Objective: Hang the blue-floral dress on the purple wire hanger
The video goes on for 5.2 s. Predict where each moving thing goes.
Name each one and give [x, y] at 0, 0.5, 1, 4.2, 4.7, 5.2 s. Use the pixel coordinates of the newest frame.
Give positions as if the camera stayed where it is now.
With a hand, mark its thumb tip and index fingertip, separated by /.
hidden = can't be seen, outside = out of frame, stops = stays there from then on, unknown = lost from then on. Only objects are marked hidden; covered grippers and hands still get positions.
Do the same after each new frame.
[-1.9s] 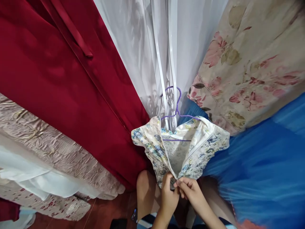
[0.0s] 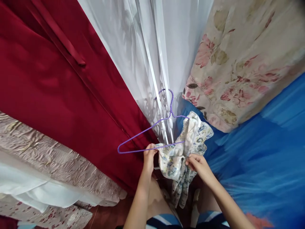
blue-floral dress: [183, 156] [192, 162] [195, 191] [150, 167] [161, 172] [153, 169]
purple wire hanger: [167, 126] [167, 126] [167, 126] hidden hidden [160, 126]
left hand: [156, 144]/[156, 148] [194, 161]/[197, 169] [181, 192]/[181, 190] unknown
right hand: [188, 158]/[187, 166] [197, 169]/[189, 175] [198, 167]/[204, 169] [179, 193]/[180, 194] [197, 173]/[203, 163] [169, 177]/[171, 182]

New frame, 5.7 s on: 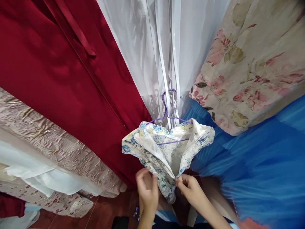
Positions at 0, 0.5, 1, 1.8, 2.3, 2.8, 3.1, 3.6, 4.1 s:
blue-floral dress: [167, 153] [169, 154] [167, 151] [169, 146] [181, 164] [193, 194] [229, 185] [225, 178] [182, 164]
left hand: [155, 173]/[149, 169] [172, 180]/[174, 184] [176, 180]/[176, 183] [116, 126]/[119, 130] [167, 152]/[168, 154] [187, 172]/[191, 168] [206, 214]/[211, 201] [189, 180]/[189, 182] [154, 168]/[155, 171]
right hand: [177, 180]/[182, 191] [175, 136]/[176, 145] [173, 123]/[170, 130] [173, 147]/[178, 154] [188, 172]/[188, 169] [194, 177]/[198, 186] [220, 160]/[224, 170] [223, 137]/[226, 138] [186, 125]/[186, 132]

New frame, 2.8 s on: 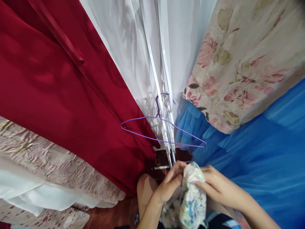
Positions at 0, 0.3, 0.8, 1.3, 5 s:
blue-floral dress: [192, 197] [225, 186] [221, 178] [179, 168] [165, 158]
purple wire hanger: [160, 127] [160, 127] [160, 127] [159, 128] [174, 122]
left hand: [184, 175]/[188, 171] [205, 217]/[210, 202] [187, 183]/[188, 185] [151, 174]/[153, 176] unknown
right hand: [192, 180]/[196, 189] [215, 161]/[219, 171] [217, 137]/[220, 138] [181, 127]/[181, 134] [176, 177]/[180, 184]

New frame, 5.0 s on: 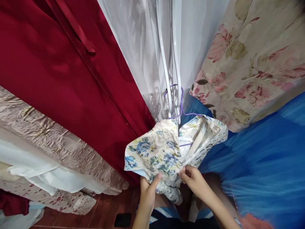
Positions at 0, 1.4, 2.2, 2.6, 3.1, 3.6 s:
blue-floral dress: [169, 153] [184, 155] [190, 151] [195, 148] [191, 171] [200, 179]
right hand: [180, 171]/[183, 178] [182, 128]/[185, 135] [198, 155]/[199, 158] [202, 138]/[205, 126] [187, 190]/[183, 181] [223, 143]/[221, 143]

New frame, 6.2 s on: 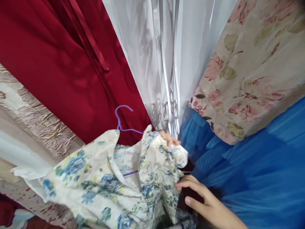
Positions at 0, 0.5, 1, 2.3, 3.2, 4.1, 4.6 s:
blue-floral dress: [122, 184] [161, 176] [155, 170] [168, 157] [170, 157] [176, 165] [187, 189]
right hand: [186, 199]/[178, 189] [183, 206]/[184, 206] [167, 185]/[170, 194] [169, 138]/[166, 147] [173, 146]/[170, 156] [180, 171]/[183, 183] [185, 187]/[188, 195]

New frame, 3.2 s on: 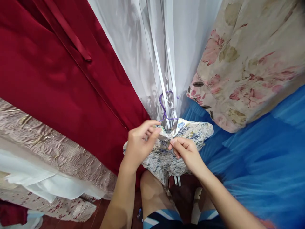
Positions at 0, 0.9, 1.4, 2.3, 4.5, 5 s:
blue-floral dress: [169, 151] [176, 157] [188, 181] [185, 162] [182, 173] [175, 165]
purple wire hanger: [165, 119] [165, 119] [165, 119] [161, 126] [188, 132] [182, 125]
left hand: [159, 130]/[161, 128] [139, 145]/[139, 150] [189, 164]/[194, 167] [146, 166]/[150, 168] unknown
right hand: [171, 140]/[169, 150] [181, 162]/[185, 174] [187, 179]/[190, 186] [191, 132]/[185, 127] [229, 172]/[214, 163] unknown

